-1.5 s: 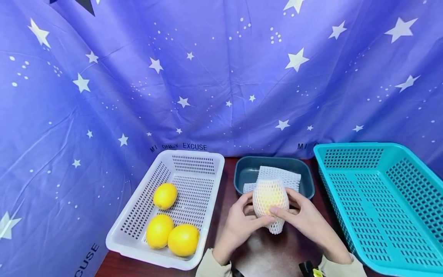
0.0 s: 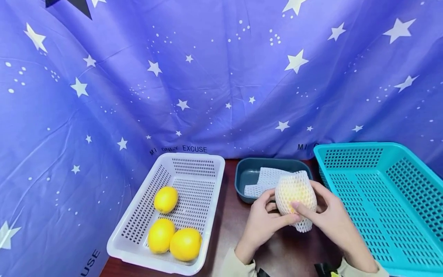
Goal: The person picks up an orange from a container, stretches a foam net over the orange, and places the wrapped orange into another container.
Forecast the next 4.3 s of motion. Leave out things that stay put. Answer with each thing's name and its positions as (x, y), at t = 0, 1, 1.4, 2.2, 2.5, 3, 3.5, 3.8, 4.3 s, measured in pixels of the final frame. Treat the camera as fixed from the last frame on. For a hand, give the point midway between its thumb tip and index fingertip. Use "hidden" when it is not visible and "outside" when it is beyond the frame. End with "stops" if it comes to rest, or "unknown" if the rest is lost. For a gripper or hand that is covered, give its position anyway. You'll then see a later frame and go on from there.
orange wrapped in white foam net: (296, 196) (321, 195) (337, 193) (369, 179) (371, 176) (370, 172) (363, 165) (360, 163) (352, 165)
left hand: (298, 203) (321, 200) (335, 205) (354, 225) (356, 226) (358, 226) stops
right hand: (303, 190) (330, 187) (345, 185) (377, 171) (379, 168) (380, 165) (375, 157) (373, 155) (367, 159)

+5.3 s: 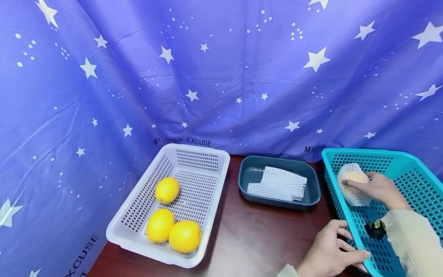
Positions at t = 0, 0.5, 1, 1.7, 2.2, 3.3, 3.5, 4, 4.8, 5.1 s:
left hand: (363, 237) (364, 237) (364, 237) (365, 238) (360, 235) (307, 200) (301, 196) (290, 194) (263, 196) (257, 195)
right hand: (365, 179) (370, 178) (374, 175) (363, 175) (353, 183) (316, 191) (316, 192) (306, 194) (282, 198) (275, 200)

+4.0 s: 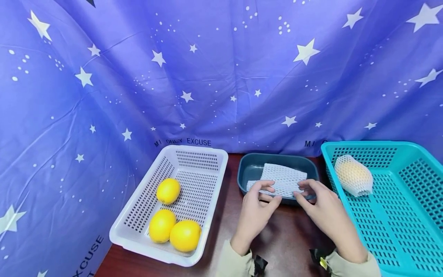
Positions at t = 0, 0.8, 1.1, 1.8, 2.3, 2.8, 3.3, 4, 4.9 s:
left hand: (285, 190) (258, 193) (252, 193) (232, 188) (216, 183) (201, 180) (191, 180) (184, 183) (178, 181)
right hand: (303, 190) (279, 195) (272, 197) (240, 202) (227, 202) (221, 205) (219, 206) stops

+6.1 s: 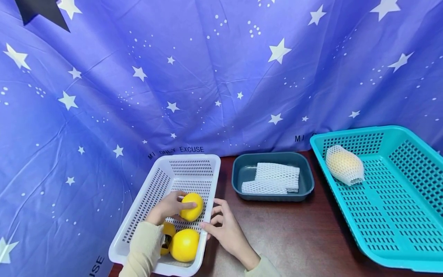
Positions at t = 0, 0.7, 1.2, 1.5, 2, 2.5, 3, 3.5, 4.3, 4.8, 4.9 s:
orange: (191, 207) (192, 206) (189, 203) (187, 198) (189, 193) (196, 195) (204, 205) (213, 208) (228, 202) (236, 198) (237, 199)
left hand: (197, 202) (199, 200) (195, 197) (195, 192) (196, 185) (204, 187) (214, 195) (221, 197) (234, 201) (241, 198) (243, 199)
right hand: (211, 211) (211, 211) (211, 211) (211, 212) (213, 211) (218, 201) (212, 204) (219, 207) (232, 201) (241, 198) (243, 199)

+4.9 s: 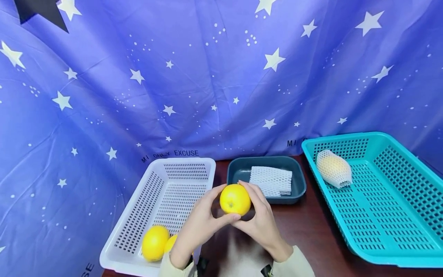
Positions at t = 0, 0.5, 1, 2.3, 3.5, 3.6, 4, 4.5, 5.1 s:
orange: (235, 201) (242, 206) (251, 215) (264, 226) (268, 229) (268, 229) (268, 228) stops
left hand: (240, 201) (248, 205) (264, 213) (270, 225) (272, 231) stops
right hand: (239, 201) (246, 206) (252, 215) (266, 223) (263, 196) (262, 191) (259, 171) (262, 169) (264, 173)

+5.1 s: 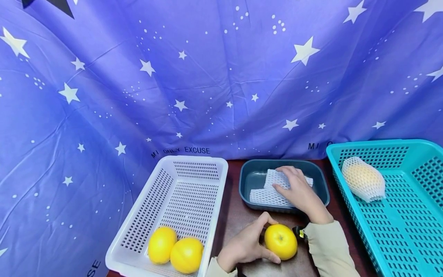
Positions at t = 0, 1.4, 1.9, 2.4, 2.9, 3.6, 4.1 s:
white foam net sleeve: (288, 181) (289, 177) (288, 175) (285, 178) (285, 175) (282, 186) (287, 195)
right hand: (281, 179) (284, 182) (289, 179) (291, 177) (298, 173) (303, 186) (305, 196)

